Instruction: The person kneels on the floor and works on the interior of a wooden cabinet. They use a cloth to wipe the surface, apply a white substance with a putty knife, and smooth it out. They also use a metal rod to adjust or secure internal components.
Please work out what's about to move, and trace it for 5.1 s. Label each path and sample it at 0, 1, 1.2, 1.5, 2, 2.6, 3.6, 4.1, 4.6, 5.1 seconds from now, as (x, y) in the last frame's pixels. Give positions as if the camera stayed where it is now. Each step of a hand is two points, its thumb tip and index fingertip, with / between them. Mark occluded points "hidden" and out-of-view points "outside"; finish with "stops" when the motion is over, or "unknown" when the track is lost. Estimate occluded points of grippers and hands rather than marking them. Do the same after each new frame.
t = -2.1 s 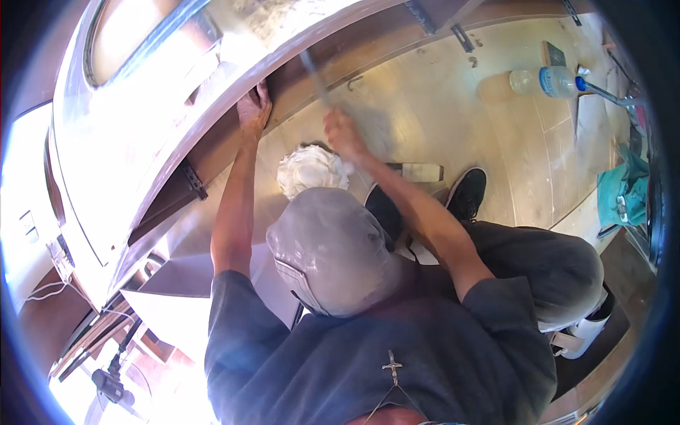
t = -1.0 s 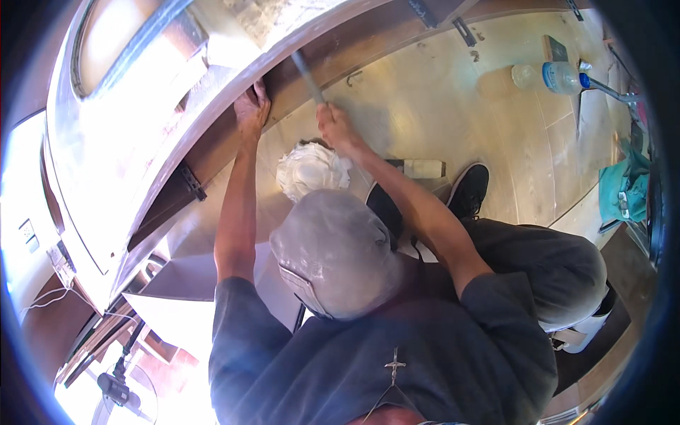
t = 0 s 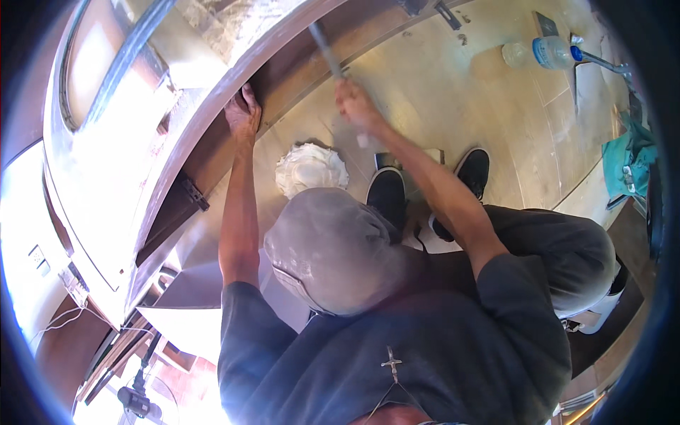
long metal file with pale handle: (337, 74) (367, 52) (356, 72) (377, 43) (384, 62) (362, 68) (410, 35) (380, 70) (374, 74) (326, 111)
left hand: (245, 87)/(240, 78) (244, 90)/(237, 81) (247, 89)/(235, 80) (298, 72)/(288, 53) (342, 76)/(344, 57) (294, 50)/(283, 40) (297, 49)/(285, 41) (356, 129)/(357, 107) (334, 112)/(320, 86) (319, 162)/(310, 144)
right hand: (334, 98)/(334, 105) (366, 65)/(367, 79) (361, 80)/(363, 90) (380, 52)/(380, 65) (388, 76)/(389, 81) (377, 71)/(383, 76) (433, 44)/(441, 44) (392, 84)/(397, 93) (377, 83)/(385, 97) (323, 121)/(333, 134)

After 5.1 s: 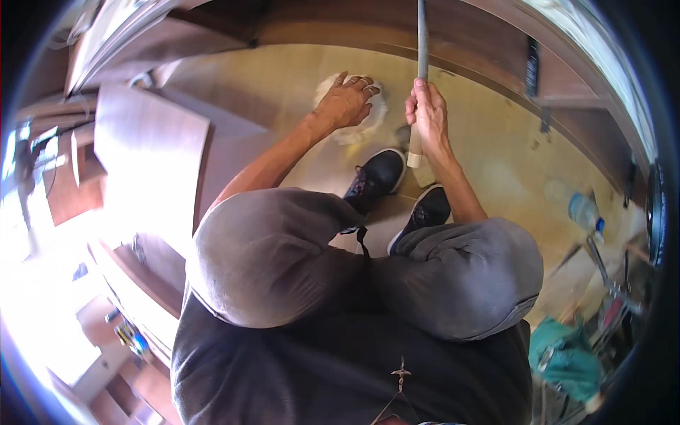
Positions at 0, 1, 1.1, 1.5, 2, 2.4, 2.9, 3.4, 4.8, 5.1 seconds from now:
long metal file with pale handle: (422, 74) (390, 65) (392, 66) (388, 77) (413, 49) (420, 42) (366, 74) (364, 81) (344, 72) (333, 63)
crumpled white cloth: (351, 112) (351, 112) (351, 112) (351, 112) (401, 131) (395, 138) stops
left hand: (364, 105)/(371, 88) (237, 150)/(245, 141) (239, 152)/(246, 143) (255, 142)/(256, 135) (357, 132)/(355, 125) (331, 20)/(337, 15) (367, 35)/(387, 34) (369, 37)/(386, 38) (346, 23)/(360, 21) (341, 31)/(355, 28)
right hand: (414, 76)/(407, 93) (384, 76)/(384, 86) (388, 78)/(386, 88) (381, 86)/(380, 96) (403, 54)/(408, 64) (419, 41)/(416, 57) (364, 76)/(353, 85) (358, 79)/(351, 85) (334, 68)/(331, 75) (327, 64)/(324, 70)

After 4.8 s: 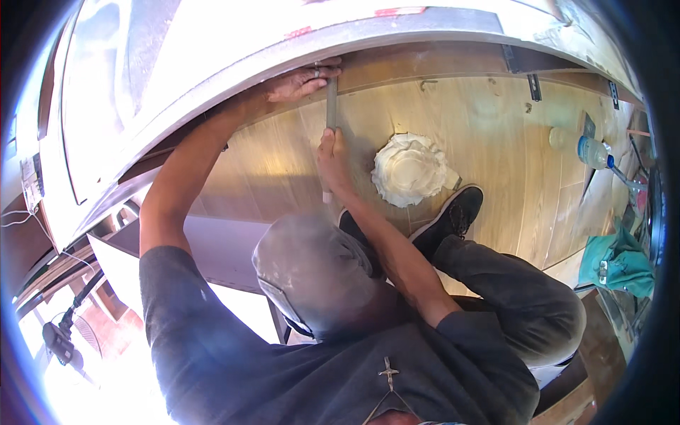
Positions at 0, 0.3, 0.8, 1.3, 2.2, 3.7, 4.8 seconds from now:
long metal file with pale handle: (330, 125) (314, 120) (299, 128) (282, 121) (268, 129) (256, 141) (244, 141)
right hand: (320, 126)/(318, 132) (310, 125)/(308, 130) (293, 127)/(294, 132) (279, 125)/(280, 129) (263, 129)/(267, 131) (248, 144)/(250, 146) (237, 144)/(241, 150)

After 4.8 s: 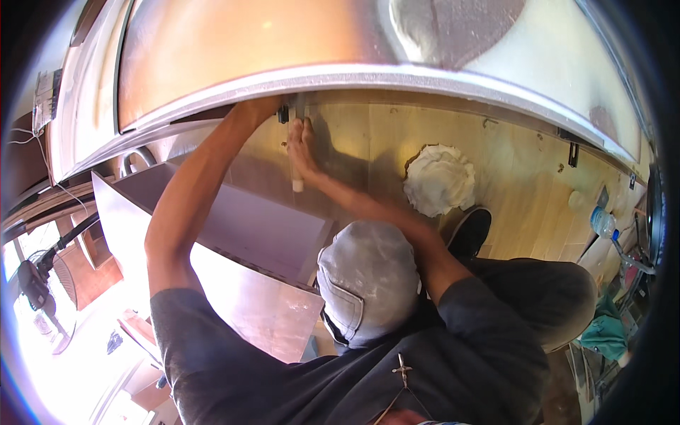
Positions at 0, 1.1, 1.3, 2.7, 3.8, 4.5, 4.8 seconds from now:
long metal file with pale handle: (299, 119) (315, 135) (309, 126) (348, 126) (431, 128) (409, 127) (431, 126)
left hand: (292, 82)/(292, 69) (276, 105)/(289, 95) (276, 101)/(291, 90) (294, 128)/(305, 114) (302, 140)/(313, 124) (296, 139)/(304, 121) (298, 142)/(308, 121)
right hand: (292, 121)/(292, 127) (316, 126)/(316, 135) (313, 121)/(312, 133) (359, 120)/(354, 133) (429, 128)/(427, 134) (419, 129)/(422, 133) (445, 127)/(445, 131)

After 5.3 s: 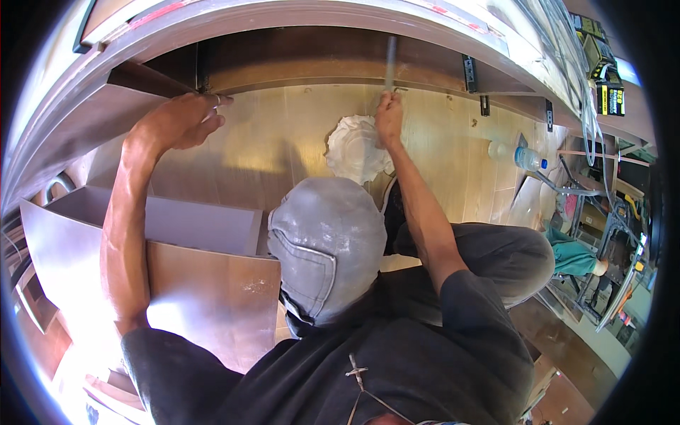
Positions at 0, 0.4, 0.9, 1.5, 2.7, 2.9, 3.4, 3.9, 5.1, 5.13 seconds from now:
long metal file with pale handle: (389, 87) (376, 96) (413, 92) (344, 94) (286, 129) (267, 146) (291, 149) stops
left hand: (218, 118)/(227, 100) (222, 120)/(230, 102) (211, 122)/(219, 103) (215, 113)/(221, 96) (189, 107)/(186, 113) (190, 108)/(187, 112) (285, 168)/(285, 156) (293, 167)/(290, 151) (269, 185)/(280, 167) (268, 186)/(280, 168)
right hand: (379, 93)/(379, 99) (380, 99)/(380, 102) (407, 94)/(402, 100) (346, 102)/(348, 106) (297, 137)/(302, 138) (293, 153)/(298, 145) (224, 99)/(223, 81) (227, 90)/(228, 84) (327, 20)/(329, 5) (332, 17)/(334, 5)

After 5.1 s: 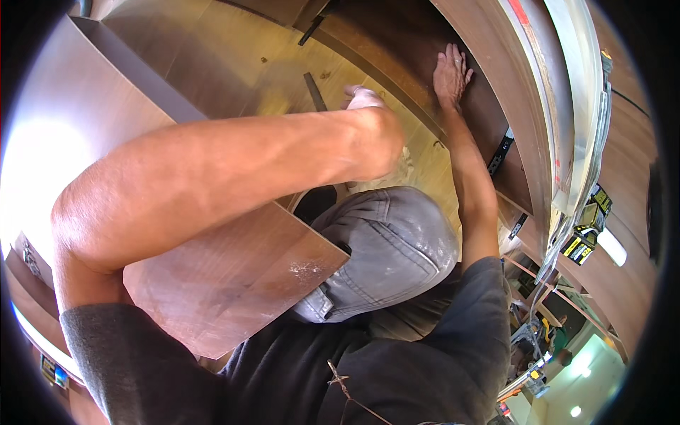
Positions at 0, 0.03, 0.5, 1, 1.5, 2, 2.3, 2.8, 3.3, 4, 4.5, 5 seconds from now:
putty knife with wide wooden handle: hidden hidden (386, 203) (390, 198) (452, 174) (399, 118) (350, 82) (341, 69) (335, 61) (333, 62) (332, 60) (325, 59)
left hand: (339, 163)/(351, 151) (338, 164)/(351, 152) (332, 116)/(335, 103) (326, 107)/(329, 92) (341, 104)/(343, 89) (321, 62)/(310, 49) (298, 39)/(281, 32) (280, 102)/(264, 96) (327, 109)/(319, 114) (319, 57)/(319, 60) stops
right hand: (439, 54)/(448, 45) (443, 56)/(450, 47) (408, 156)/(407, 149) (377, 197)/(394, 185) (454, 184)/(450, 185) (401, 121)/(389, 123) (354, 88)/(344, 91) (341, 70)/(331, 74) (337, 60)/(326, 61) (335, 71)/(328, 62) (336, 69)/(329, 58) (335, 67)/(329, 56)

